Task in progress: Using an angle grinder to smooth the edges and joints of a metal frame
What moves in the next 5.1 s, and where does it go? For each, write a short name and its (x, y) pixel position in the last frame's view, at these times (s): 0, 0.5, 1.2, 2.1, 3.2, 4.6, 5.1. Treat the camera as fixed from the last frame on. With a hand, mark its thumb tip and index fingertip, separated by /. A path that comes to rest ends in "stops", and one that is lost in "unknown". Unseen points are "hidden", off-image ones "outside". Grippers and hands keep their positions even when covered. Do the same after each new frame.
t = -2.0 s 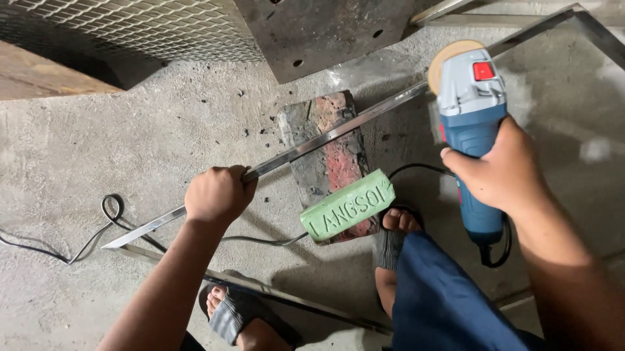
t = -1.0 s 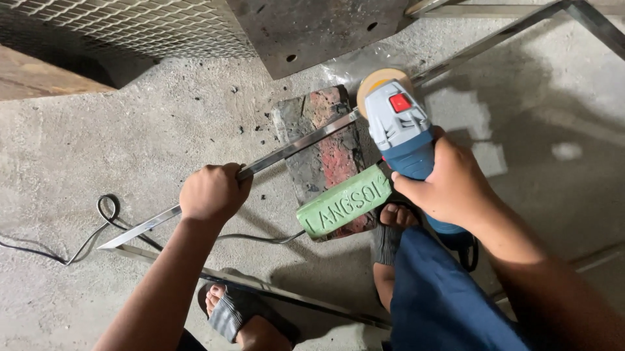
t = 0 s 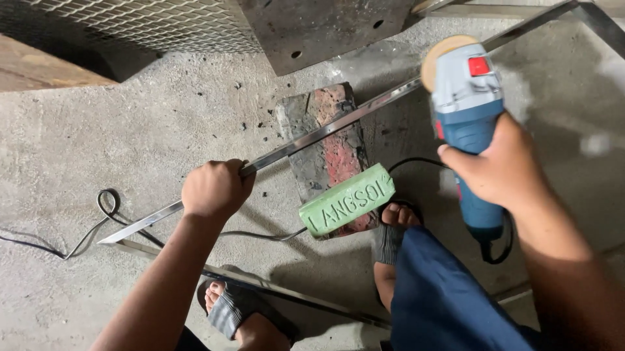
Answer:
blue angle grinder: (471, 129) (419, 155) (419, 161) (480, 127) (460, 136) (525, 97) (491, 115)
right hand: (445, 150)/(466, 126) (404, 177)/(420, 157) (406, 181)/(425, 157) (453, 148)/(472, 126) (436, 156)/(449, 131) (487, 117)/(498, 111) (462, 137)/(484, 122)

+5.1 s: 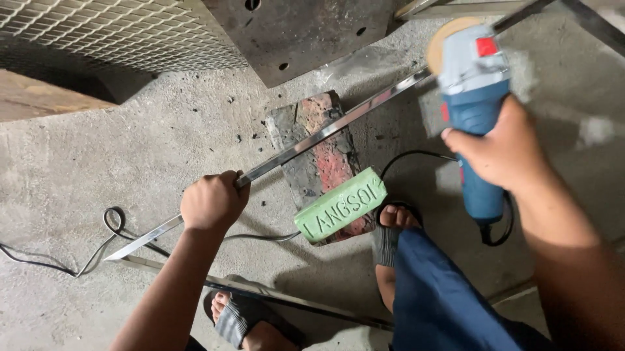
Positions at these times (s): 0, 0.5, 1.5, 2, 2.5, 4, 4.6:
blue angle grinder: (476, 112) (509, 95) (482, 116) (478, 118) (430, 146) (419, 144) (404, 157)
right hand: (449, 136)/(469, 119) (478, 117)/(505, 106) (457, 135)/(483, 114) (452, 138)/(477, 120) (411, 167)/(430, 137) (402, 168)/(416, 147) (384, 180)/(409, 152)

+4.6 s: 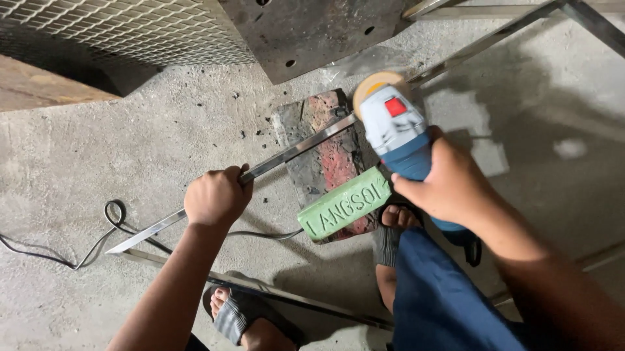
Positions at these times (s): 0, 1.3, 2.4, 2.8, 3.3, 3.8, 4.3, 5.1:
blue angle grinder: (408, 158) (403, 173) (413, 155) (409, 156) (424, 146) (402, 158) (462, 118) (487, 105)
right hand: (388, 180)/(413, 153) (397, 192)/(411, 160) (393, 171)/(417, 147) (390, 176)/(417, 151) (405, 168)/(410, 142) (388, 172)/(411, 146) (431, 141)/(460, 122) (459, 132)/(475, 117)

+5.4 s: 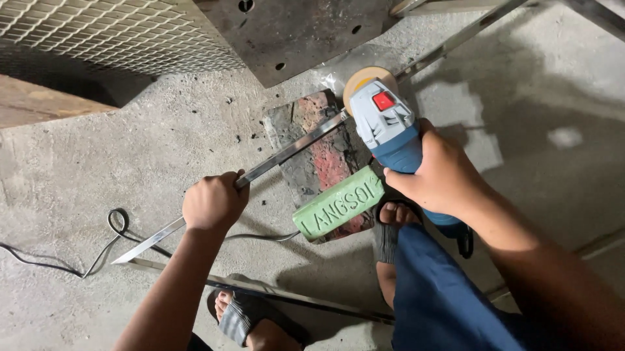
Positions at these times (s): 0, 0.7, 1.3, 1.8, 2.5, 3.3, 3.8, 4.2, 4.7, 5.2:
blue angle grinder: (396, 150) (494, 96) (508, 88) (494, 94) (526, 98) (503, 112) (502, 94) (508, 81) (490, 101) (512, 89)
steel tube frame: (326, 128) (329, 127) (325, 130) (329, 127) (327, 124) (324, 131) (320, 132) (318, 133) (318, 123) (334, 138)
left hand: (243, 177)/(233, 196) (244, 177)/(234, 191) (242, 177)/(233, 193) (240, 175)/(233, 196) (243, 175)/(234, 197) (228, 178)/(213, 203) (225, 177)/(212, 203) (222, 178)/(213, 201) (227, 175)/(220, 201) (241, 195)/(233, 214)
right hand: (387, 171)/(406, 146) (465, 123)/(487, 106) (477, 112)/(501, 98) (466, 114)/(493, 95) (488, 118)/(505, 112) (473, 130)/(497, 111) (474, 114)/(506, 98) (474, 103)/(507, 82) (462, 125)/(488, 104) (479, 114)/(508, 94)

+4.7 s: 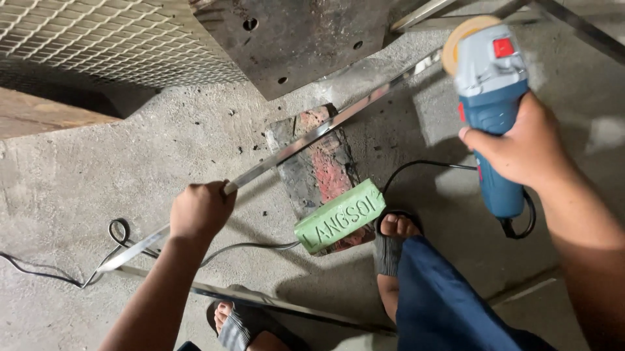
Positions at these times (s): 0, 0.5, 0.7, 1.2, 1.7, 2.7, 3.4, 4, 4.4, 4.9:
blue angle grinder: (492, 111) (514, 99) (510, 106) (510, 116) (510, 112) (512, 114) (470, 140) (465, 149) (429, 178) (395, 190)
steel tube frame: (320, 131) (336, 146) stops
left hand: (230, 183)/(222, 209) (244, 203)/(235, 221) (253, 211)/(237, 226) (269, 201)/(254, 206) (268, 200)/(254, 206) (267, 198)/(253, 208) (270, 197)/(253, 207) (270, 195)/(255, 206) (270, 195)/(255, 208) (272, 201)/(256, 210)
right hand: (465, 135)/(490, 114) (481, 123)/(510, 104) (478, 128)/(498, 108) (479, 137)/(505, 127) (480, 138)/(495, 125) (481, 137)/(507, 122) (446, 161)/(463, 145) (439, 168)/(467, 144) (416, 195)/(435, 173) (379, 209)/(408, 185)

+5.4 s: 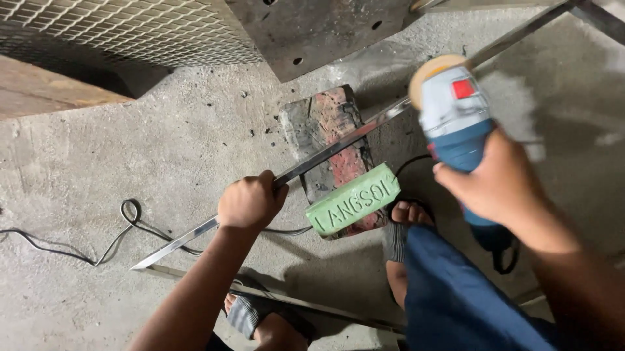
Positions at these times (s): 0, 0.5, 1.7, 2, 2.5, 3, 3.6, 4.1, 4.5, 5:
blue angle grinder: (463, 148) (486, 131) (604, 69) (609, 73) (609, 78) (603, 69) (603, 66) (597, 65) (568, 74) (568, 82)
right hand: (439, 170)/(450, 150) (460, 154)/(467, 140) (559, 75)/(581, 57) (569, 76)/(586, 64) (565, 80)/(589, 61) (561, 72)/(578, 56) (560, 73)/(600, 42) (552, 89)/(581, 68) (530, 100)/(551, 95) (532, 110)/(554, 114)

